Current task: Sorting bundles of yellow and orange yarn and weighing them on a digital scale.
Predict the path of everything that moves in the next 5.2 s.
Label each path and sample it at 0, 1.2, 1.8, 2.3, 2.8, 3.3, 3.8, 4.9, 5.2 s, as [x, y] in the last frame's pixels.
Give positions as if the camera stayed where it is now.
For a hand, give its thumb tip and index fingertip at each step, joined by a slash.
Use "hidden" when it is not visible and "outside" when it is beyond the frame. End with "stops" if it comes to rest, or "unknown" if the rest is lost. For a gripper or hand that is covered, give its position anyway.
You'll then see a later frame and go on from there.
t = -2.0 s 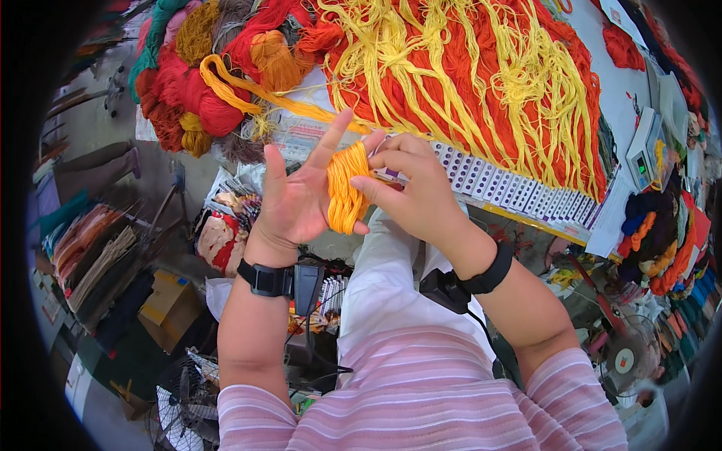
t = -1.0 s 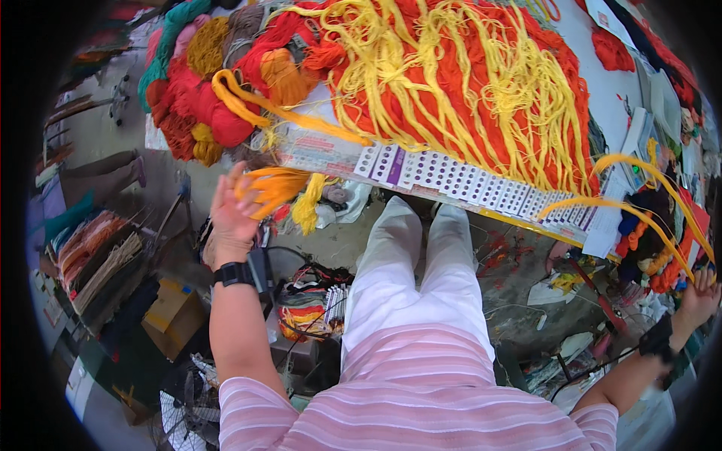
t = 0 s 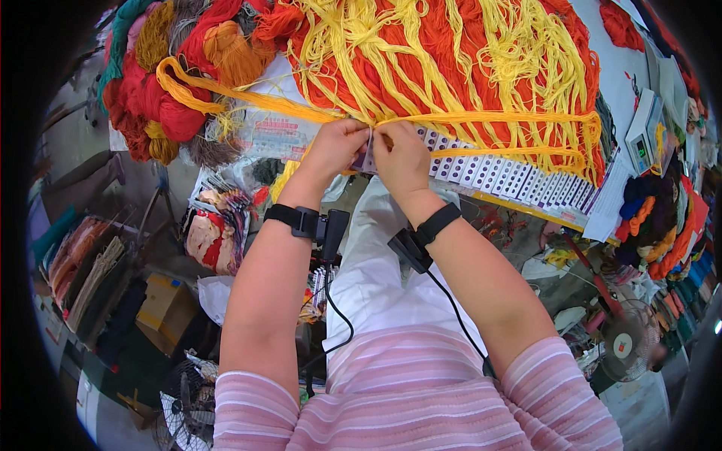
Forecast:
orange-yellow yarn bundle: hidden [354, 178] [324, 175] [301, 174] [223, 164] [186, 143] [279, 139] [286, 162] [310, 181]
orange-yellow yarn strand: [485, 117] [474, 122] [456, 148] [335, 138] [296, 135] [265, 89] [265, 89] hidden hidden
left hand: [368, 131]/[372, 138] [364, 148]/[376, 124] [383, 159]/[382, 155] [282, 153]/[290, 148] [195, 144]/[194, 148] [167, 91]/[174, 89] [331, 118]/[327, 114] [207, 123]/[286, 84] [188, 147]/[303, 82]
right hand: [379, 139]/[383, 136] [402, 150]/[406, 139] [380, 154]/[380, 131] [384, 140]/[389, 132] [382, 137]/[387, 130] [387, 135]/[385, 122] [392, 126]/[385, 118] [412, 115]/[406, 101] [378, 150]/[376, 138]

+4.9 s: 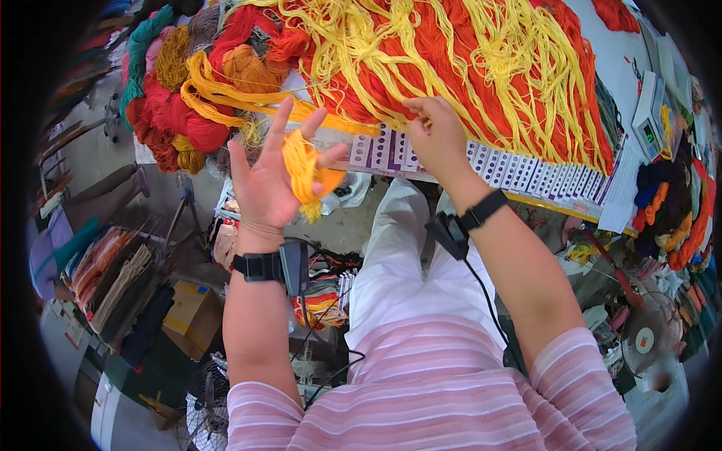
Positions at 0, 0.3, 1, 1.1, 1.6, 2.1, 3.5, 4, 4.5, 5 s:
orange-yellow yarn bundle: [302, 167] [322, 181] [324, 187] [323, 188] [271, 182] [321, 160] [327, 166] [336, 158] [344, 156] [386, 142]
orange-yellow yarn strand: hidden hidden [358, 162] [370, 151] [548, 176] [598, 137] [499, 134] [488, 138] [483, 140] [484, 142]
left hand: [232, 137]/[297, 100] [218, 157]/[311, 98] [221, 166]/[306, 112] [224, 162]/[310, 111] [200, 173]/[212, 176] [387, 140]/[386, 142] [371, 140]/[369, 140] [323, 141]/[335, 132] [398, 155]/[406, 108] [394, 156]/[405, 107]
right hand: [414, 119]/[408, 107] [379, 152]/[378, 142] [365, 175]/[365, 185] [383, 160]/[377, 171] [650, 197]/[647, 198] [536, 145]/[525, 139] [408, 153]/[406, 139] [404, 149]/[404, 140] [415, 148]/[413, 126] [415, 145]/[413, 126]

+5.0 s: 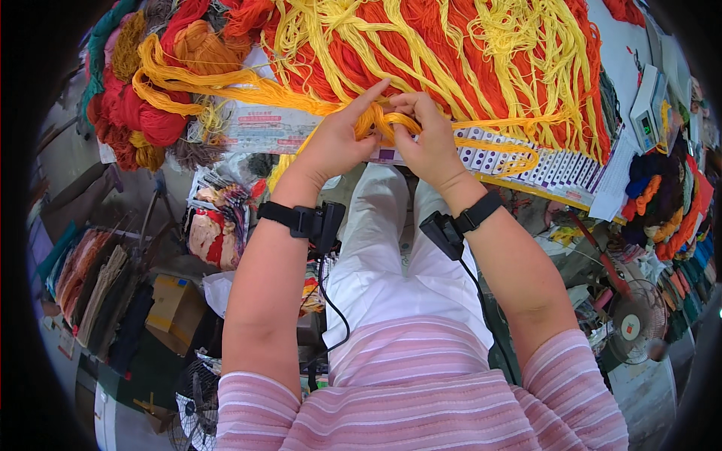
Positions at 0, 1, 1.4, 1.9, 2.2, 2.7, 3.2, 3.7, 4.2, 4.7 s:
orange-yellow yarn bundle: [365, 122] [299, 160] [238, 175] [193, 191] [219, 166] [229, 157] [187, 143] [174, 113] [284, 172] [317, 202]
orange-yellow yarn strand: [479, 124] [339, 124] [313, 135] [297, 145] [295, 133] [299, 132] [249, 111] [237, 60] [177, 12] hidden
left hand: [374, 138]/[388, 82] [283, 142]/[285, 113] [191, 194]/[197, 152] [135, 239]/[118, 217] [173, 170]/[175, 154] [212, 145]/[215, 142] [117, 130]/[119, 118] [115, 46]/[121, 25] [116, 150]/[258, 38] [184, 133]/[333, 86]
right hand: [399, 125]/[397, 104] [387, 127]/[386, 113] [379, 129]/[379, 114] [371, 129]/[372, 120] [379, 126]/[386, 121] [387, 122]/[388, 114] [373, 125]/[377, 112] [374, 112]/[380, 106] [356, 144]/[365, 122] [382, 131]/[368, 144]

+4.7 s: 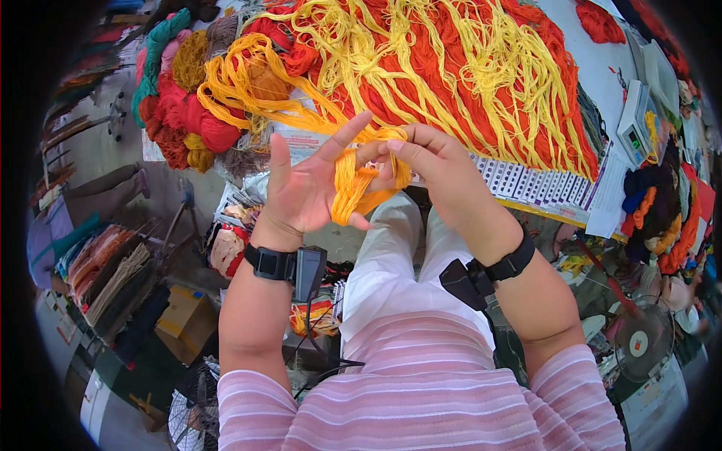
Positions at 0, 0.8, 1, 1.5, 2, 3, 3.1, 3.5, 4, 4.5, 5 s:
orange-yellow yarn bundle: [350, 189] [370, 172] [360, 164] [290, 181] [351, 168] [353, 168] [351, 171] [358, 161] [380, 150] [390, 154] [306, 189]
orange-yellow yarn strand: [395, 152] [420, 162] [411, 160] [560, 184] [546, 143] [496, 145] [495, 145] [502, 151] [500, 159] [488, 156] [358, 157]
left hand: [268, 130]/[364, 116] [397, 197]/[407, 151] [389, 188]/[396, 143] [250, 167]/[259, 153] [406, 152]/[397, 148] [404, 149]/[405, 152] [400, 150]/[398, 153] [348, 136]/[357, 135] [394, 155]/[397, 129] [408, 165]/[408, 124] [281, 169]/[287, 163]
right hand: [394, 144]/[385, 153] [420, 171]/[411, 161] [413, 186]/[407, 175] [661, 214]/[657, 218] [489, 147]/[481, 141] [412, 168]/[413, 161] [414, 166]/[416, 157] [415, 161]/[416, 151] [428, 163]/[431, 152] [411, 158]/[407, 147] [418, 147]/[422, 146]

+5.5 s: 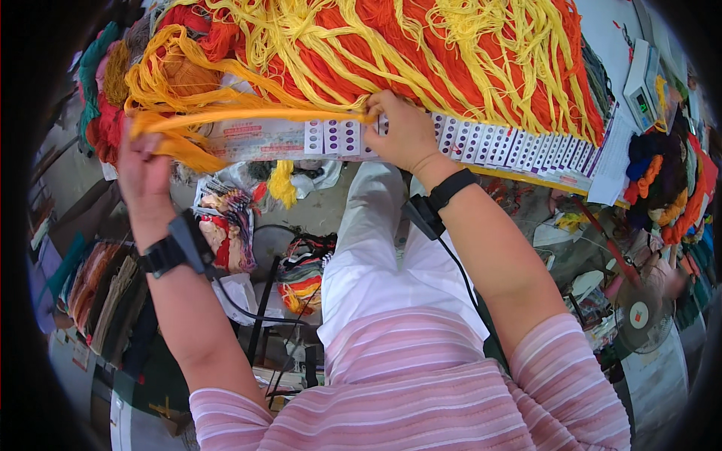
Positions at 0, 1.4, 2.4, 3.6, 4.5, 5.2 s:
orange-yellow yarn bundle: [180, 150] [295, 178] [315, 149] [314, 151] [368, 123] [265, 172]
orange-yellow yarn strand: hidden [372, 135] [504, 101] [489, 109] [489, 116] [327, 129]
left hand: [122, 120]/[129, 108] [177, 133]/[303, 80] [378, 122]/[368, 128] [296, 106]/[307, 104] [388, 140]/[387, 88] [237, 146]/[243, 137]
right hand: [370, 126]/[374, 107] [399, 140]/[390, 149] [394, 117]/[393, 119] [396, 135]/[395, 120] [389, 127]/[385, 113] [400, 112]/[402, 107]

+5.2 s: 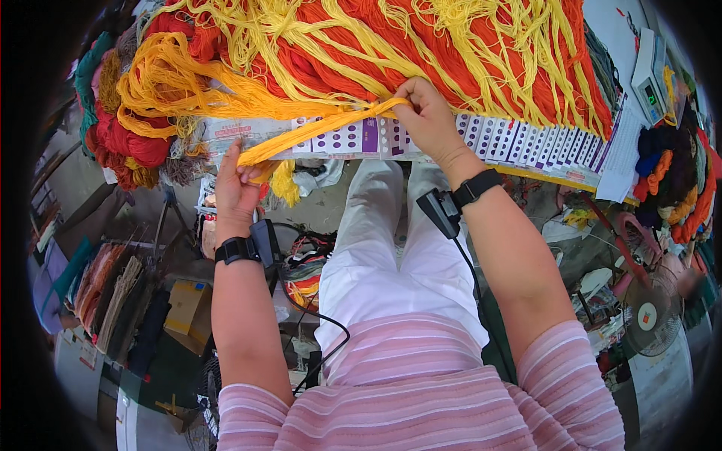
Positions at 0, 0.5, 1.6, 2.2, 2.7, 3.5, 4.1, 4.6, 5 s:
orange-yellow yarn bundle: [262, 171] [160, 151] [234, 180] [318, 145] [321, 146] [334, 152] [332, 136] [328, 138] [293, 160]
orange-yellow yarn strand: [322, 126] [246, 99] hidden hidden hidden hidden hidden hidden hidden
orange-yellow yarn strand: hidden hidden [601, 173] [555, 96] [513, 94] [507, 98] [509, 111] [499, 120] [337, 122]
left hand: [232, 145]/[239, 136] [96, 115]/[102, 97] [145, 180]/[163, 177] [392, 109]/[376, 101] [385, 118]/[383, 110] [335, 99]/[336, 100] [315, 114]/[326, 106] [397, 123]/[401, 83] [252, 131]/[259, 114]
right hand: [395, 106]/[398, 101] [385, 121]/[384, 98] [684, 199]/[679, 186] [460, 105]/[452, 109] [396, 112]/[399, 113] [395, 137]/[411, 110] [409, 126]/[411, 115] [411, 120]/[410, 99] [405, 122]/[411, 114]

